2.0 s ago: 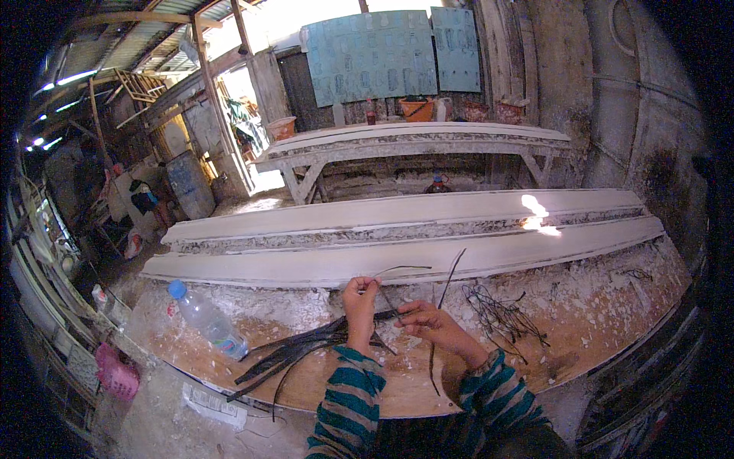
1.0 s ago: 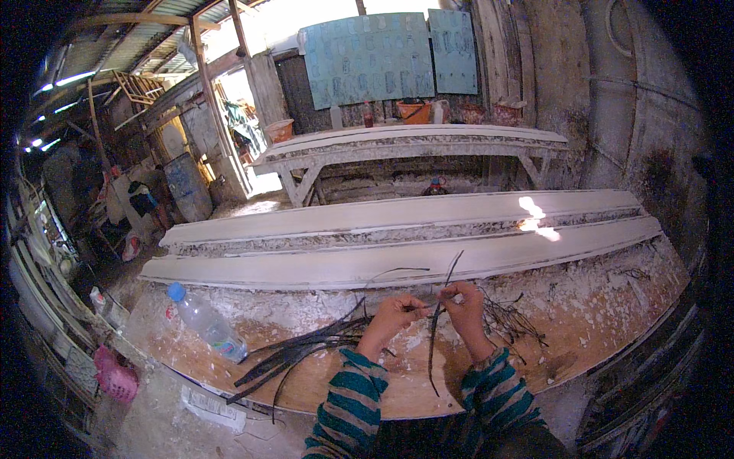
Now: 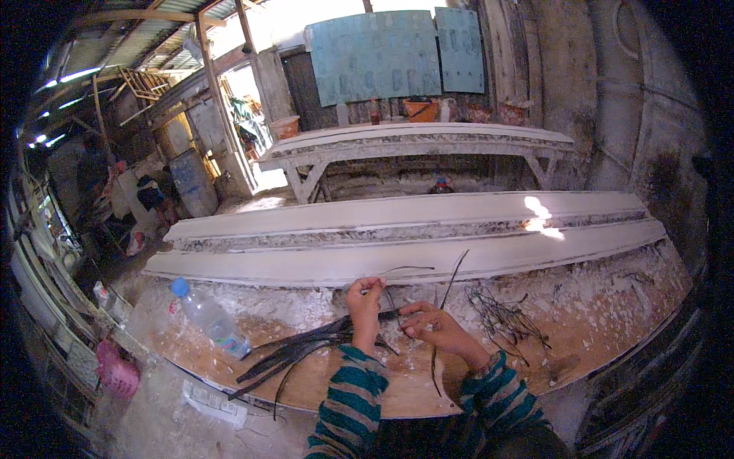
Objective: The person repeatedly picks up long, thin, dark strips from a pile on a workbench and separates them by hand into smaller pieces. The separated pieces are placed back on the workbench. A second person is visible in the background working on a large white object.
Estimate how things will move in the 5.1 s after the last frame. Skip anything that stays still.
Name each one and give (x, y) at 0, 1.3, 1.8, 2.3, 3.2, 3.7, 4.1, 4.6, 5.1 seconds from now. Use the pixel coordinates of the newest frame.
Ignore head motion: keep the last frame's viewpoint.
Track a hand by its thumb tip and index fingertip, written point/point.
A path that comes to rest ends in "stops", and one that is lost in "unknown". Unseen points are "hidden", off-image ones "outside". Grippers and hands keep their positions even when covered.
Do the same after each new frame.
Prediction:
short thin dark strip: (390, 301) (450, 295) (403, 298) (404, 305) (445, 310) (442, 290) (392, 306) (398, 308) (419, 301)
left hand: (381, 280)/(380, 283) (435, 318)/(431, 319) (387, 283)/(383, 286) (393, 285)/(390, 287) (447, 335)/(443, 331) (426, 305)/(420, 303) (386, 280)/(379, 286) (392, 284)/(387, 288) (409, 292)/(406, 290)
right hand: (409, 335)/(407, 330) (465, 282)/(467, 278) (428, 318)/(428, 315) (421, 336)/(419, 329) (455, 294)/(459, 289) (468, 280)/(471, 279) (411, 342)/(408, 334) (408, 345)/(407, 338) (429, 309)/(437, 308)

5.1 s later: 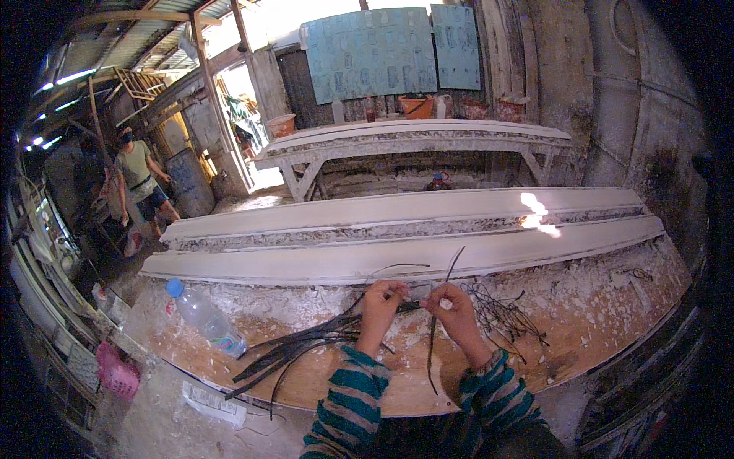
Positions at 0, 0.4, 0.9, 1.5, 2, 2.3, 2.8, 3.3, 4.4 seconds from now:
short thin dark strip: (414, 298) (444, 302) (449, 294) (417, 284) (401, 293) (381, 302) hidden hidden hidden
long flexible dark strip: (403, 265) (403, 265) (403, 265) (403, 265) (403, 265) (403, 265) (403, 265) (401, 265) (417, 289)
left hand: (405, 290)/(402, 288) (436, 321)/(433, 319) (442, 316)/(434, 320) (392, 281)/(391, 286) (373, 274)/(372, 284) (361, 275)/(362, 284) (368, 279)/(360, 275) (371, 294)/(359, 292) (394, 283)/(388, 282)
right hand: (425, 307)/(433, 305) (455, 284)/(462, 285) (463, 278)/(464, 274) (443, 289)/(448, 289) (425, 311)/(428, 310) (401, 328)/(405, 328) (469, 284)/(470, 282) (534, 270)/(531, 272) (441, 294)/(437, 308)

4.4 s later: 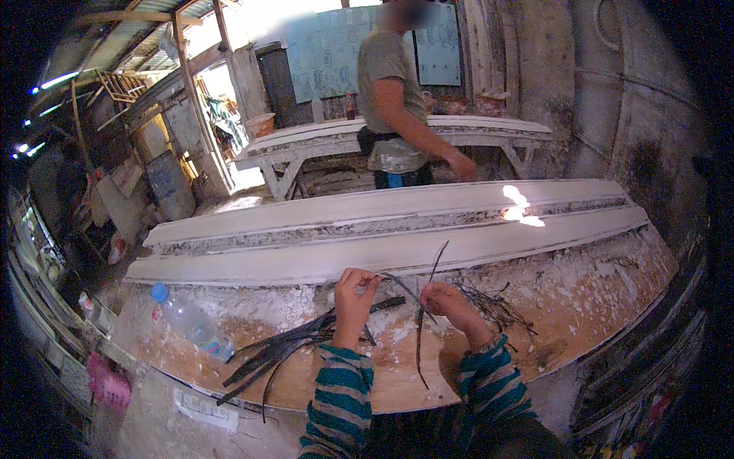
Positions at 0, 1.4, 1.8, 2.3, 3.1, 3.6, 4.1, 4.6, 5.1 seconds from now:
long flexible dark strip: (401, 283) (410, 269) (426, 263) (436, 257) (410, 290) (437, 262) (441, 270) (432, 231) (424, 233)
left hand: (378, 279)/(372, 278) (377, 287)/(372, 284) (375, 286)/(369, 284) (369, 284)/(366, 280) (394, 293)/(398, 282) (389, 284)/(392, 278) (390, 295)/(389, 289) (385, 290)/(381, 287) (405, 291)/(406, 290)
right hand: (426, 288)/(423, 302) (461, 265)/(449, 251) (485, 257)/(477, 240) (504, 254)/(500, 236) (431, 303)/(425, 303) (487, 255)/(479, 250) (498, 252)/(496, 240) (470, 262)/(468, 257) (420, 290)/(420, 292)

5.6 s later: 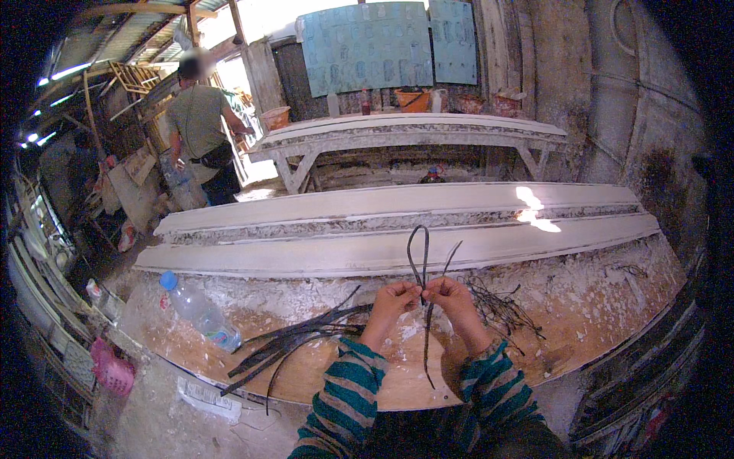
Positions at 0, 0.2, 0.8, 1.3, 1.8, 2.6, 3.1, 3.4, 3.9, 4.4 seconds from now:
long flexible dark strip: (421, 226) (422, 229) (409, 248) (402, 244) (393, 248) (394, 232) (390, 231) (413, 233) (429, 233) (415, 289)

